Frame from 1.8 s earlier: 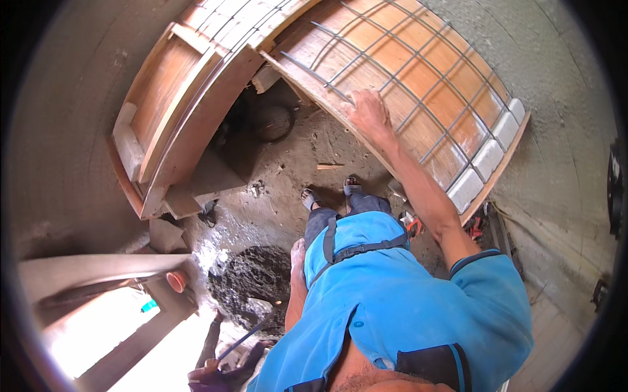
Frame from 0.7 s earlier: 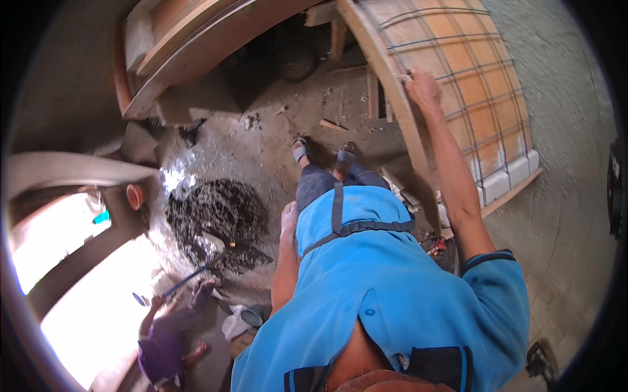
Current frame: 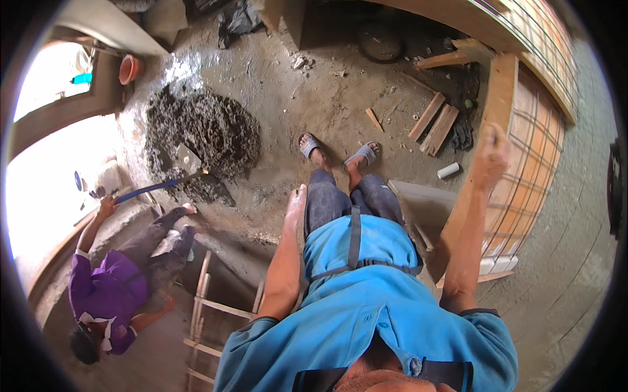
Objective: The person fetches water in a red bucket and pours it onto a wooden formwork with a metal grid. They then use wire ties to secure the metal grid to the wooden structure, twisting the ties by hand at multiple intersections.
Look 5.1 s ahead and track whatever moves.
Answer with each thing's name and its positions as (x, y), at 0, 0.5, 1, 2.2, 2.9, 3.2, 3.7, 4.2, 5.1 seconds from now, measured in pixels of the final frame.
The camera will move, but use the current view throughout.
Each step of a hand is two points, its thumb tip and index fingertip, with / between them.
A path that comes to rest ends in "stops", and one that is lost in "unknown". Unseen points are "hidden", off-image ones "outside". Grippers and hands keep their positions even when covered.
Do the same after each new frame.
small white stone: hidden hidden (306, 73) (521, 93) (510, 81) (523, 79) (523, 79) hidden hidden
left hand: (304, 186)/(297, 191) (326, 187)/(311, 184) (310, 170)/(303, 172) (522, 118)/(508, 104) (510, 115)/(509, 113) (517, 117)/(508, 114) (381, 93)/(373, 92) (316, 178)/(320, 183) (304, 168)/(309, 169)
right hand: (485, 128)/(489, 124) (323, 97)/(328, 96) (310, 68)/(315, 65) (519, 94)/(519, 94) (512, 78)/(511, 78) (525, 91)/(523, 90) (506, 123)/(506, 118) (497, 79)/(497, 75) (411, 119)/(410, 112)

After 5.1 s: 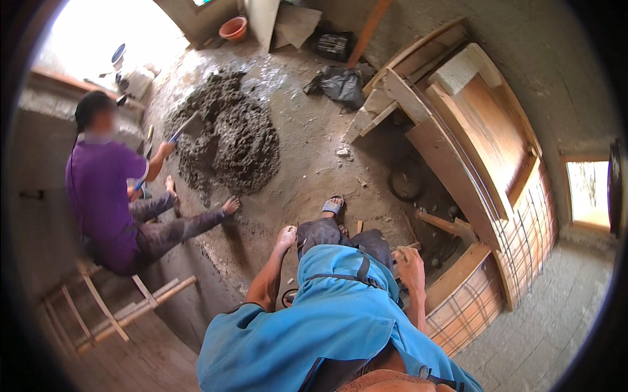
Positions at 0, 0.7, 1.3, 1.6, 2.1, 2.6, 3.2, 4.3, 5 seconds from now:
red plastic bucket with wire handle: (234, 28) (234, 28) (234, 28) (234, 28) (234, 28) (234, 28) (235, 32) (159, 23) (120, 50)
left hand: (294, 228)/(296, 231) (287, 259)/(289, 261) (243, 160)/(245, 162) (249, 146)/(253, 151) (247, 76)/(252, 84) (237, 64)/(244, 69) (215, 53)/(222, 57) (169, 30)/(174, 38) (122, 51)/(125, 56)
right hand: (398, 254)/(400, 249) (347, 202)/(348, 194) (298, 95)/(302, 93) (290, 60)/(295, 61) (262, 11)/(266, 13) (246, 14)/(249, 18) (245, 24)/(252, 24) (152, 16)/(158, 18) (120, 35)/(124, 39)

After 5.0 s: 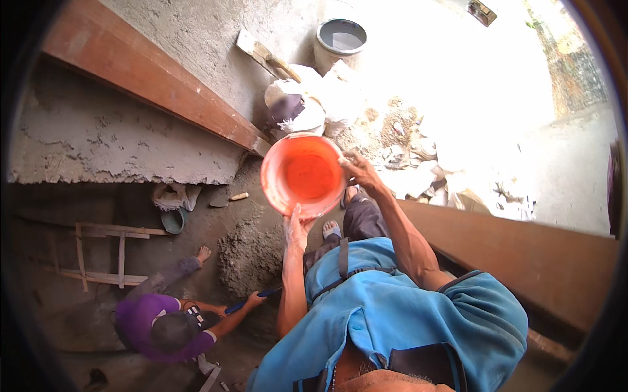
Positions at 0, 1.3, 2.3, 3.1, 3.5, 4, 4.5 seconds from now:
red plastic bucket with wire handle: (305, 174) (349, 32) (349, 38) (361, 23) (350, 65) (305, 142) (277, 203)
left hand: (298, 206)/(296, 201) (363, 144)/(359, 154) (419, 148)/(417, 159) (367, 193)/(366, 199) (370, 231)/(372, 230) (363, 280)/(362, 282) (384, 283)/(388, 279)
right hand: (343, 159)/(341, 156) (349, 31)/(349, 29) (341, 20)/(345, 24) outside (344, 28)/(355, 32) (299, 117)/(313, 119) (258, 199)/(274, 193)

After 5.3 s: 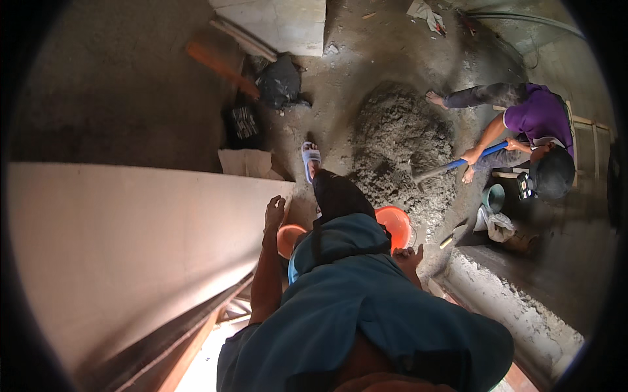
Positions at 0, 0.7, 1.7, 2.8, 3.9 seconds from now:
red plastic bucket with wire handle: (392, 228) (391, 155) (450, 32) outside outside
left hand: (283, 197)/(279, 194) (286, 66)/(284, 72) outside outside outside
right hand: (423, 246)/(410, 254) (420, 177)/(407, 179) (481, 38)/(474, 39) outside unknown

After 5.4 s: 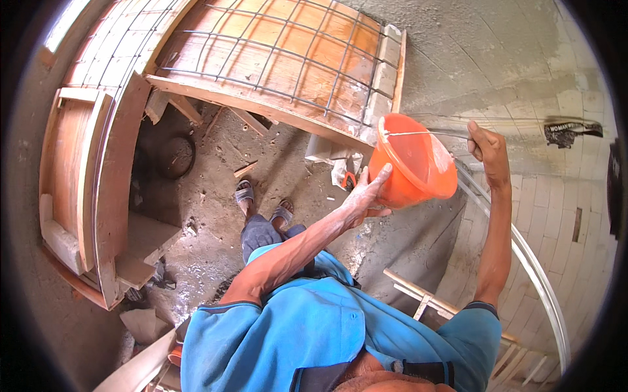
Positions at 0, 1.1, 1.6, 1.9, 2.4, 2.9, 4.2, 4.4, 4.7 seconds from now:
red plastic bucket with wire handle: (412, 162) (128, 265) (85, 313) (75, 314) (68, 310) (50, 291) (46, 277) (45, 264) (37, 252)
left hand: (390, 166)/(377, 166) (151, 268)/(162, 233) (116, 315)/(123, 285) (98, 319)/(102, 285) (91, 313)/(95, 283) (68, 300)/(69, 265) (70, 286)/(68, 250) (68, 280)/(66, 251) (62, 289)/(58, 250)
right hand: (473, 123)/(475, 150) (41, 289)/(65, 265) unknown

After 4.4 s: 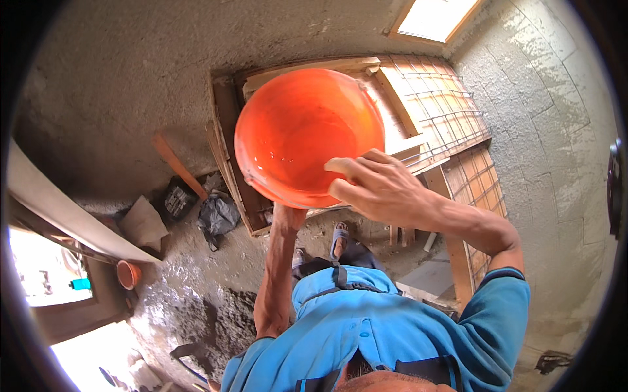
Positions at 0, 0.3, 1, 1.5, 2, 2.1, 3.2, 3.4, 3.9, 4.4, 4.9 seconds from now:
red plastic bucket with wire handle: (309, 137) (297, 110) (391, 45) (473, 74) (436, 73) (430, 69) (503, 101) (494, 99) (530, 158) (536, 203) (528, 195)
left hand: (281, 175)/(300, 158) (255, 162)/(284, 139) (258, 309)/(246, 265) (258, 280)/(263, 249) (299, 307)/(295, 299) (304, 313)/(299, 306) (289, 251)/(282, 259) (287, 241)/(280, 249) (289, 250)/(281, 256) (292, 276)/(284, 278) (303, 274)/(292, 276)
right hand: (345, 194)/(343, 187) (328, 132)/(316, 120) (402, 34)/(392, 25) (489, 73)/(485, 65) (449, 65)/(442, 60) (443, 62)/(437, 58) (517, 97)/(513, 92) (506, 97)/(503, 93) (539, 157)/(540, 152) (551, 208)/(550, 200) (542, 191)/(541, 183)

